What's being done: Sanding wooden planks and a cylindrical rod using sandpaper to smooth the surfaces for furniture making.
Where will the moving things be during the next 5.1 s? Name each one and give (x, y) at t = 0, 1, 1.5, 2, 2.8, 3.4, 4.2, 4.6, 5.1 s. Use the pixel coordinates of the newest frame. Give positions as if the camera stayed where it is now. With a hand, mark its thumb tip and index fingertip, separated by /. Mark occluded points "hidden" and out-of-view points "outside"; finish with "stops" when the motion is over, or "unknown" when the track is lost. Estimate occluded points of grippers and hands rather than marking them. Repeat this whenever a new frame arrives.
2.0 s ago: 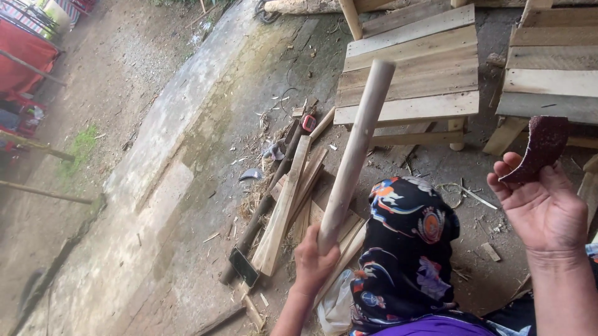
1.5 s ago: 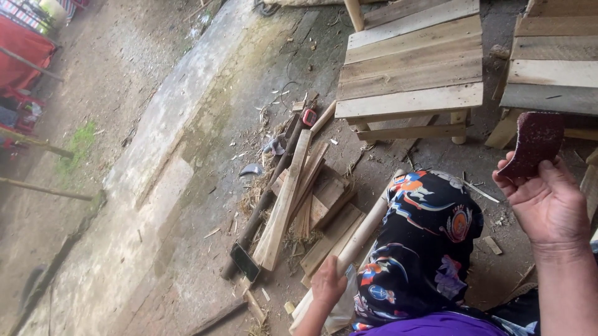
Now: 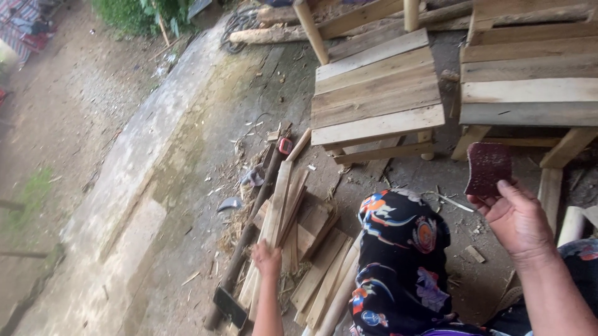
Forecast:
dark red sandpaper piece: (489, 169) (545, 90) (527, 119) (469, 159) (432, 164) (447, 174) (451, 168) (465, 164) (472, 166)
narrow flat wooden plank: (271, 229) (524, 141) (502, 153) (492, 160) (503, 178) (486, 169) (492, 170) (501, 168) (490, 176)
left hand: (276, 251)/(263, 239) (477, 145)/(475, 142) (502, 185)/(492, 147) (443, 140)/(434, 109) (432, 150)/(438, 111) (448, 151)/(451, 143) (448, 151)/(457, 150) (461, 143)/(471, 150) (469, 121)/(478, 111)
right hand: (501, 186)/(495, 171) (570, 152)/(547, 128) (536, 147)/(534, 138) (488, 171)/(478, 150) (458, 185)/(444, 169) (476, 184)/(460, 168) (473, 189)/(462, 170) (478, 193)/(472, 172) (479, 198)/(480, 173)

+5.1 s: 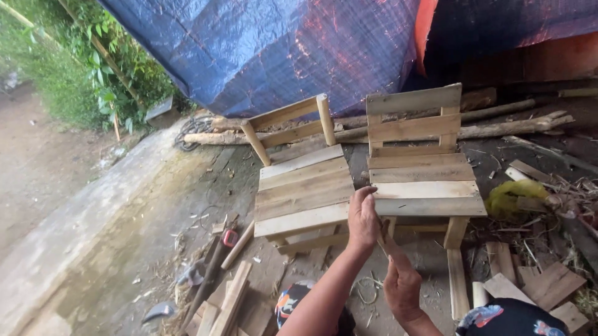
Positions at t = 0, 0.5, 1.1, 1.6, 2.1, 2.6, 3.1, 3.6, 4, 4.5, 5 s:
dark red sandpaper piece: (384, 233) (383, 231) (382, 228) (380, 219) (384, 207) (375, 205) (376, 199) (372, 200) (387, 233) (401, 239) (426, 227)
narrow flat wooden plank: (381, 239) (378, 237) (369, 219) (370, 226) (380, 229) (373, 226) (370, 222) (370, 223) (368, 223) (350, 230) (340, 222)
left hand: (370, 197)/(376, 190) (357, 201)/(368, 203) (354, 202)/(360, 201) (356, 196)/(357, 198) (375, 195)/(373, 202) (366, 193)/(368, 197) (357, 197)/(365, 185) (359, 195)/(364, 182) (353, 199)/(363, 195) (320, 207)/(332, 210) (264, 208)/(270, 209)
right hand: (394, 261)/(390, 239) (392, 259)/(384, 235) (392, 256)/(386, 236) (388, 248)/(385, 228) (389, 233)/(383, 216) (382, 230)/(374, 213) (374, 224)/(370, 210) (376, 226)/(364, 210) (391, 250)/(382, 235) (404, 258)/(395, 242) (436, 248)/(433, 228)

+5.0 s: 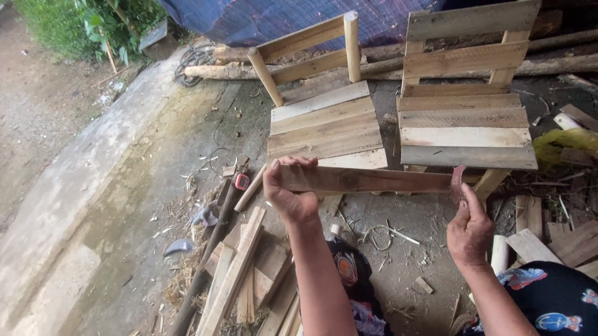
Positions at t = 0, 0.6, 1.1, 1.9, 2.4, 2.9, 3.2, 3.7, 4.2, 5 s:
dark red sandpaper piece: (457, 185) (447, 174) (348, 148) (341, 131) (368, 125) (364, 118) (331, 130) (345, 130) (363, 129) (330, 138)
narrow flat wooden plank: (368, 180) (307, 180) (278, 177) (294, 146) (305, 131) (301, 139) (305, 141) (311, 143) (305, 137) (301, 146)
left hand: (280, 162)/(287, 164) (199, 209)/(206, 203) (199, 212)/(216, 205) (216, 156)/(238, 153) (225, 160)/(245, 147) (219, 183)/(241, 173) (222, 194)/(248, 186) (233, 211)/(259, 181) (228, 186)/(229, 136) (203, 160)/(181, 154)
right hand: (465, 207)/(466, 185) (457, 193)/(457, 175) (359, 169)/(346, 157) (350, 154)/(337, 138) (369, 153)/(366, 126) (373, 134)/(356, 119) (354, 150)/(334, 136) (366, 137)/(352, 132) (376, 133)/(376, 134) (356, 156)/(333, 143)

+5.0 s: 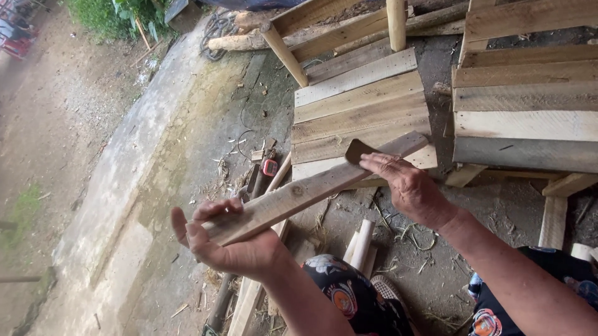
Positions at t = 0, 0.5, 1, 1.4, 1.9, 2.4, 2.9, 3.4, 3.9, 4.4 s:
dark red sandpaper piece: (361, 153) (348, 165) (368, 148) (405, 134) (406, 132) (392, 135) (376, 149) (361, 164) (351, 165) (366, 145)
narrow flat wooden plank: (318, 189) (314, 190) (312, 191) (311, 201) (310, 198) (312, 192) (310, 189) (310, 189) (311, 185) (309, 183)
left hand: (191, 226)/(168, 213) (197, 226)/(186, 212) (196, 229)/(165, 196) (199, 245)/(170, 201) (200, 238)/(187, 200) (196, 229)/(185, 199) (194, 222)/(189, 199) (183, 233)/(193, 208) (174, 246)/(191, 215) (173, 238)/(197, 223)
right hand: (393, 176)/(364, 162) (384, 188)/(357, 176) (391, 169)/(368, 155) (423, 151)/(403, 135) (423, 152)/(403, 133) (408, 159)/(390, 139) (391, 176)/(376, 160) (376, 190)/(362, 177) (365, 191)/(349, 178) (374, 169)/(365, 155)

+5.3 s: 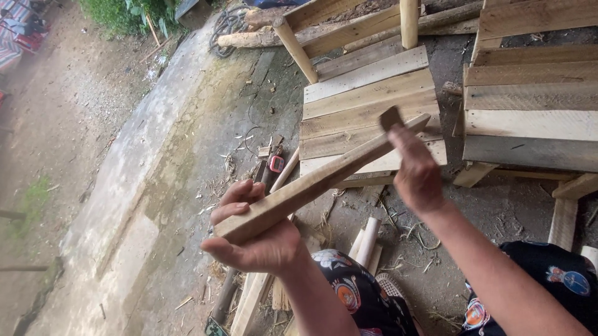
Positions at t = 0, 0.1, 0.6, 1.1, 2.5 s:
dark red sandpaper piece: (392, 120) (415, 116) (349, 157) (327, 168) (338, 162)
narrow flat wooden plank: (325, 178) (324, 179) (323, 177) (314, 181) (312, 178)
left hand: (208, 255)/(244, 216) (207, 261)/(244, 214) (208, 243)/(239, 201) (200, 263)/(228, 202) (191, 236)/(226, 209)
right hand: (405, 147)/(393, 134) (423, 146)/(413, 122) (364, 183)/(350, 173) (351, 196)/(329, 187) (356, 187)/(337, 175)

